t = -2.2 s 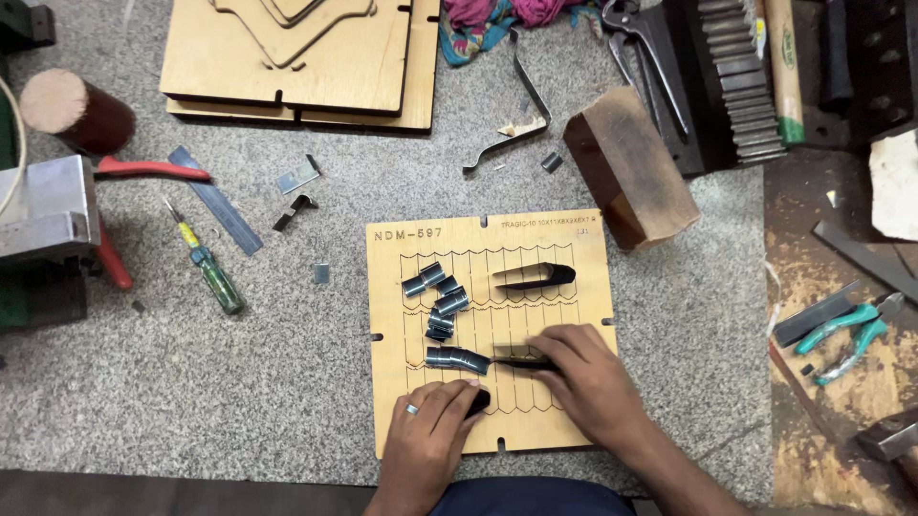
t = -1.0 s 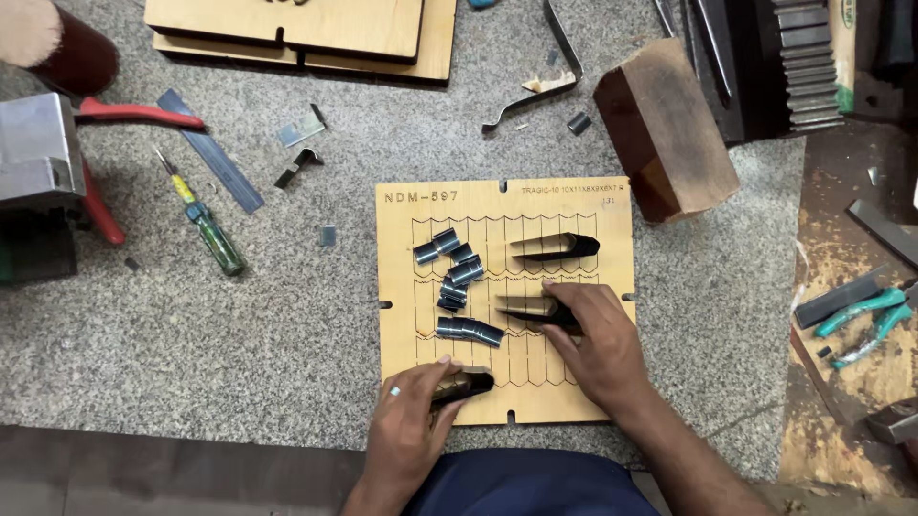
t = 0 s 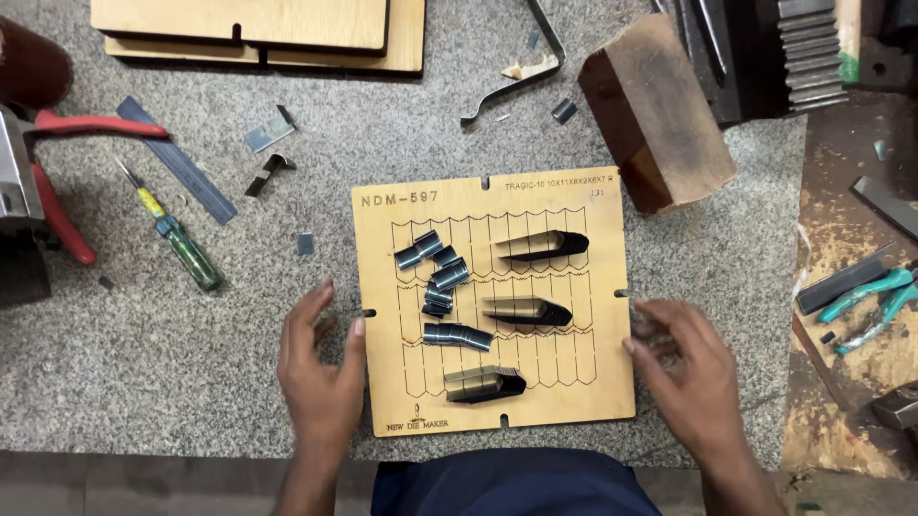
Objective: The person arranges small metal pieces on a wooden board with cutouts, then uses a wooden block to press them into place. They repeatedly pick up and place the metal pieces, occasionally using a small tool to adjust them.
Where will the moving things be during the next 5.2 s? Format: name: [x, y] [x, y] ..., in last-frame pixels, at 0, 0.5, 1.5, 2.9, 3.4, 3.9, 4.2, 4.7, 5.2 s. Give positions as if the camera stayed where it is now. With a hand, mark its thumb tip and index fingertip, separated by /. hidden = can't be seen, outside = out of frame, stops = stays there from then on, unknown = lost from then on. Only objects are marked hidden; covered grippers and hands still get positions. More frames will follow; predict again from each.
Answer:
plywood die board marked NDM-597: [493, 301] [504, 297] [499, 283] [499, 283] [499, 283] [499, 283] [499, 283] [499, 283] [493, 273]
bunch of small curved blue steel pieces: [436, 269] [436, 269] [447, 304] hidden [411, 342] [451, 234] [555, 124] [545, 131] [545, 131]
row of nested curved blue steel pieces: [456, 337] [456, 337] [500, 329] [496, 328] [500, 329] [603, 211] [578, 112] [589, 131] [589, 131]
left hand: [361, 324]/[332, 288] [355, 212]/[349, 184] [443, 324]/[441, 274] [464, 334]/[468, 307] [436, 351]/[425, 325] [472, 252]/[460, 225] [543, 126]/[557, 110] [552, 149]/[556, 99] [348, 264]/[346, 246]
right hand: [630, 343]/[638, 306] [610, 413]/[630, 328] [540, 362]/[522, 325] [502, 364]/[487, 328] [494, 364]/[488, 338] [584, 226]/[584, 205] [580, 156]/[572, 139] [643, 178]/[637, 152] [602, 365]/[594, 330]

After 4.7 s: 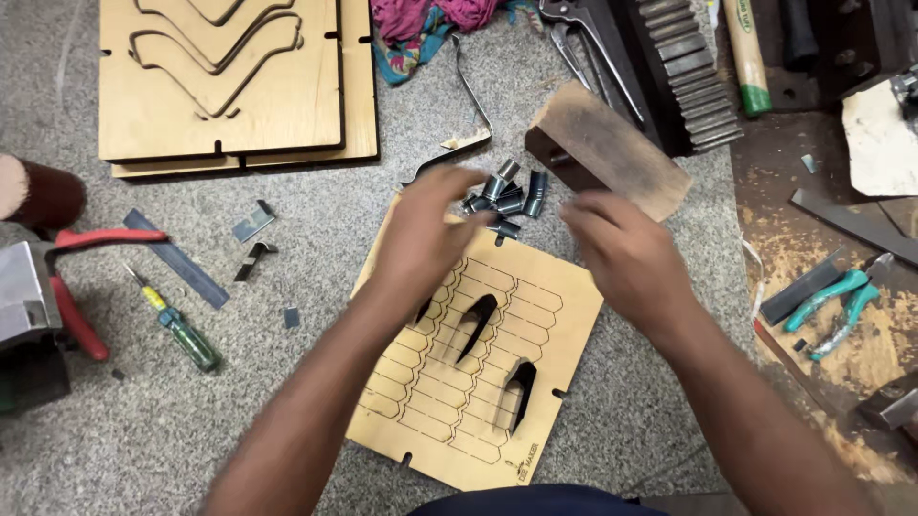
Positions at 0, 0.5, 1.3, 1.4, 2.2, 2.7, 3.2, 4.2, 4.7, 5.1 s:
plywood die board marked NDM-597: [459, 344] [459, 332] [446, 375] stops
stack of dark U-shaped steel blades: [425, 308] [425, 308] [425, 308] [369, 344] [393, 354] [390, 363] [375, 353] [380, 359] stops
stack of dark U-shaped steel blades: [515, 394] [515, 394] [515, 394] [515, 394] [527, 381] stops
left hand: [491, 218]/[487, 176] [322, 339]/[321, 322] [421, 420]/[368, 344] [439, 425]/[405, 309] [441, 410]/[425, 306] [434, 417]/[399, 316] [392, 415]/[318, 351] [411, 372]/[351, 339] [390, 373]/[365, 339] [403, 370]/[353, 326]
right hand: [578, 234]/[568, 212] [578, 410]/[568, 374] [555, 428]/[553, 351] [543, 445]/[528, 347] [534, 432]/[512, 335] [532, 429]/[520, 332] [580, 377]/[544, 341] [585, 383]/[551, 326] [583, 379]/[552, 327] [580, 379]/[546, 332]

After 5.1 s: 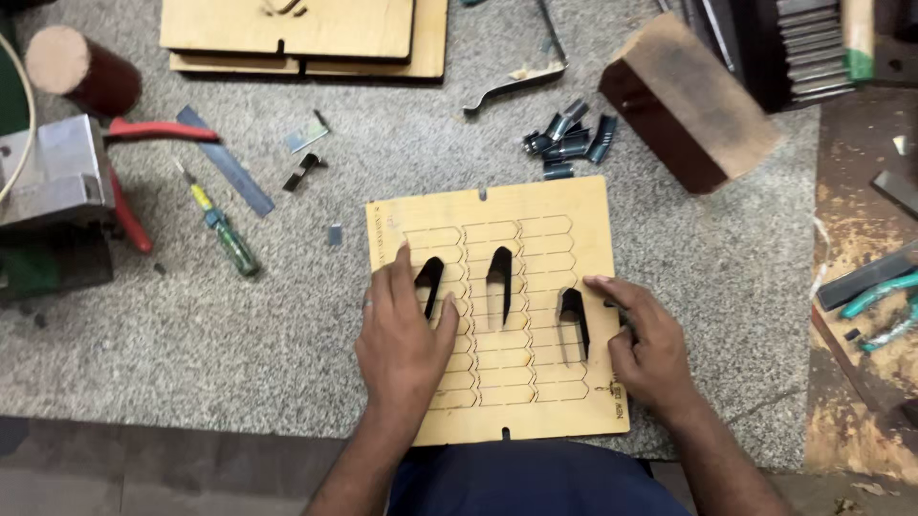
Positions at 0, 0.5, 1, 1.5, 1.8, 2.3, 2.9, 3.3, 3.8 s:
stack of dark U-shaped steel blades: [427, 288] [442, 286] [419, 289] [430, 292] [411, 292] [310, 307] [234, 230] stops
stack of dark U-shaped steel blades: [499, 284] [499, 284] [499, 284] [499, 284] [499, 284] [499, 284] [499, 284] [498, 274] [332, 324]
left hand: [450, 300]/[405, 250] [453, 304]/[429, 263] [436, 303]/[404, 263] [442, 309]/[414, 265] [419, 307]/[396, 268] [326, 321]/[273, 276] [386, 311]/[342, 267] [512, 285]/[490, 255] [349, 326]/[322, 300]

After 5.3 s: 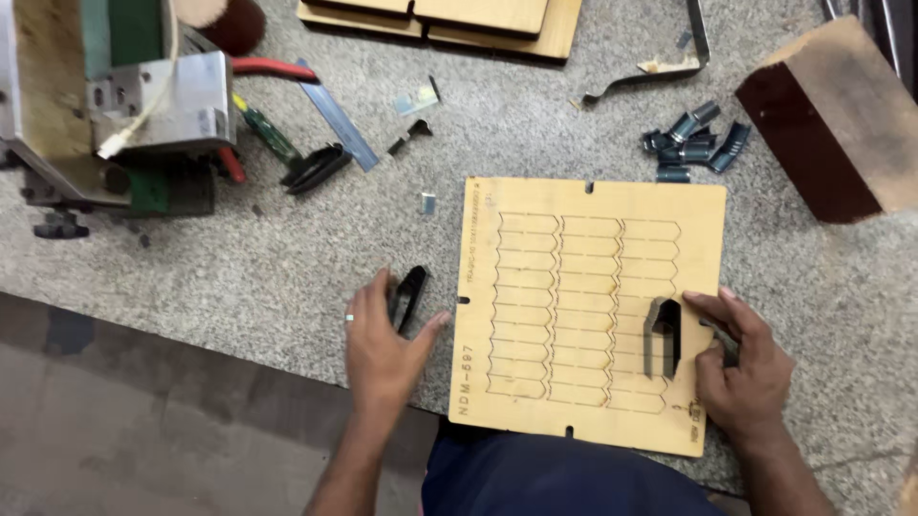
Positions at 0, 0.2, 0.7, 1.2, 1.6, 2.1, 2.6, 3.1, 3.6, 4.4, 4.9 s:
stack of dark U-shaped steel blades: [407, 298] [404, 285] [370, 275] stops
stack of dark U-shaped steel blades: [663, 337] [663, 337] [667, 339] [657, 338] [672, 348] [785, 313] [728, 279] stops
single U-shaped steel blade: hidden hidden hidden hidden [640, 333] [652, 247] [654, 251] [653, 259] [651, 265] [645, 280] [645, 284]
left hand: [438, 309]/[382, 269] [412, 295]/[386, 269] [408, 296]/[376, 260] [584, 344]/[592, 313] [603, 318]/[613, 304] [619, 249]/[637, 234] [619, 259]/[637, 236] [625, 263]/[634, 242] [621, 262]/[631, 243] [554, 225]/[566, 202] [553, 226]/[562, 201]
right hand: [717, 339]/[727, 288] [714, 343]/[722, 290] [685, 362]/[644, 319] [666, 370]/[671, 317] [658, 376]/[669, 322] [765, 324]/[803, 288] [667, 296]/[688, 238] [659, 285]/[699, 236] [658, 288]/[699, 245] [663, 294]/[702, 254] [664, 293]/[707, 254]

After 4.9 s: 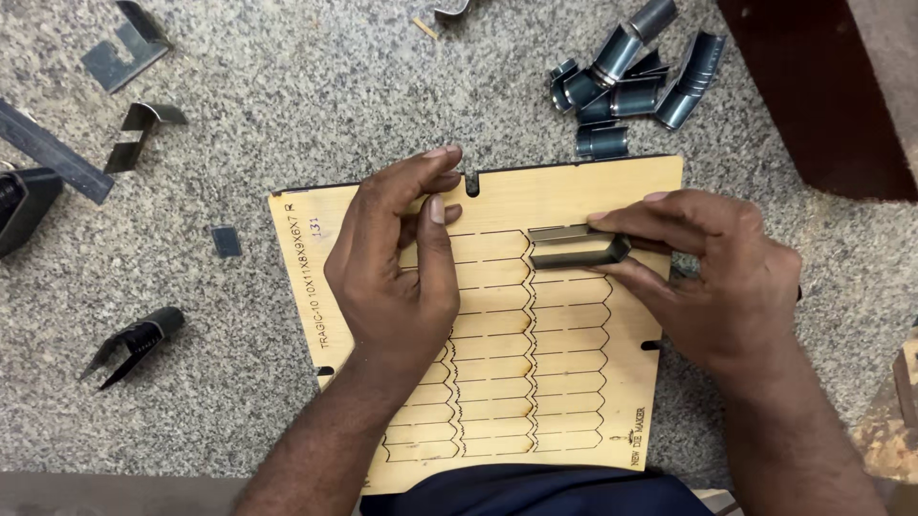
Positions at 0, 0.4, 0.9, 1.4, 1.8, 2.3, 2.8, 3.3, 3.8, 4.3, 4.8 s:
left hand: [434, 198]/[442, 158] [451, 210]/[454, 186] [532, 276]/[524, 248] [540, 276]/[544, 259] [552, 286]/[552, 271] [556, 296]/[552, 279] [561, 294]/[558, 277] [544, 289]/[547, 268] [447, 262]/[457, 241] [452, 259]/[458, 239] [555, 295]/[523, 211]
right hand: [603, 251]/[669, 208] [609, 256]/[674, 211] [596, 282]/[652, 194] [711, 213]/[782, 160] [608, 289]/[673, 219] [623, 286]/[700, 216] [620, 283]/[792, 231] [615, 282]/[680, 230] [614, 279]/[685, 232] [611, 274]/[683, 231] [616, 270]/[690, 223]

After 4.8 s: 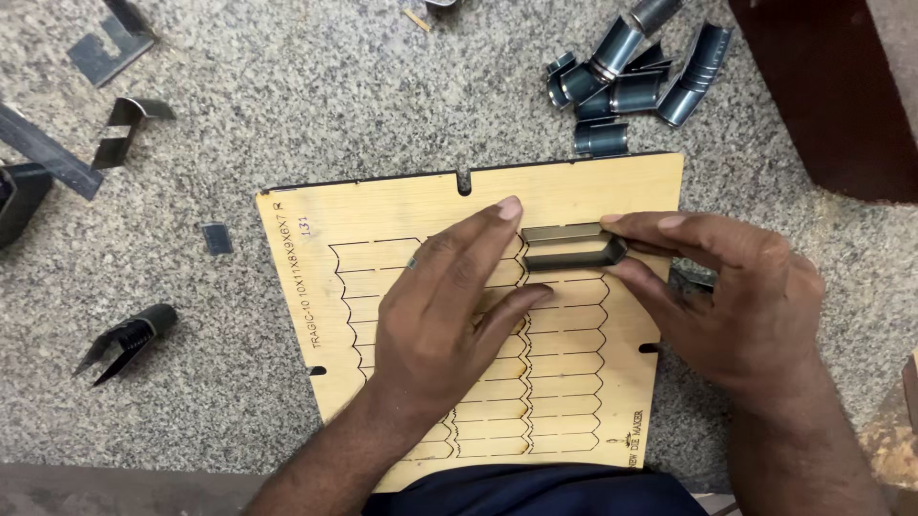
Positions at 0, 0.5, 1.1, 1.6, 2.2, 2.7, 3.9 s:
large wooden block: [842, 79] [842, 79] outside outside outside outside [849, 350]
single U-shaped steel blade: [572, 247] [579, 235] [592, 251] [594, 237] [590, 230] [598, 233] [574, 230]
left hand: [548, 295]/[512, 209] [545, 255]/[556, 209] [543, 264]/[573, 231] [545, 264]/[572, 222] [542, 256]/[568, 217] [545, 257]/[573, 216] [544, 248]/[524, 241]
right hand: [612, 269]/[687, 221] [790, 210]/outside [858, 90]/outside [917, 369]/outside [769, 333]/outside [746, 379]/outside [713, 311]/outside

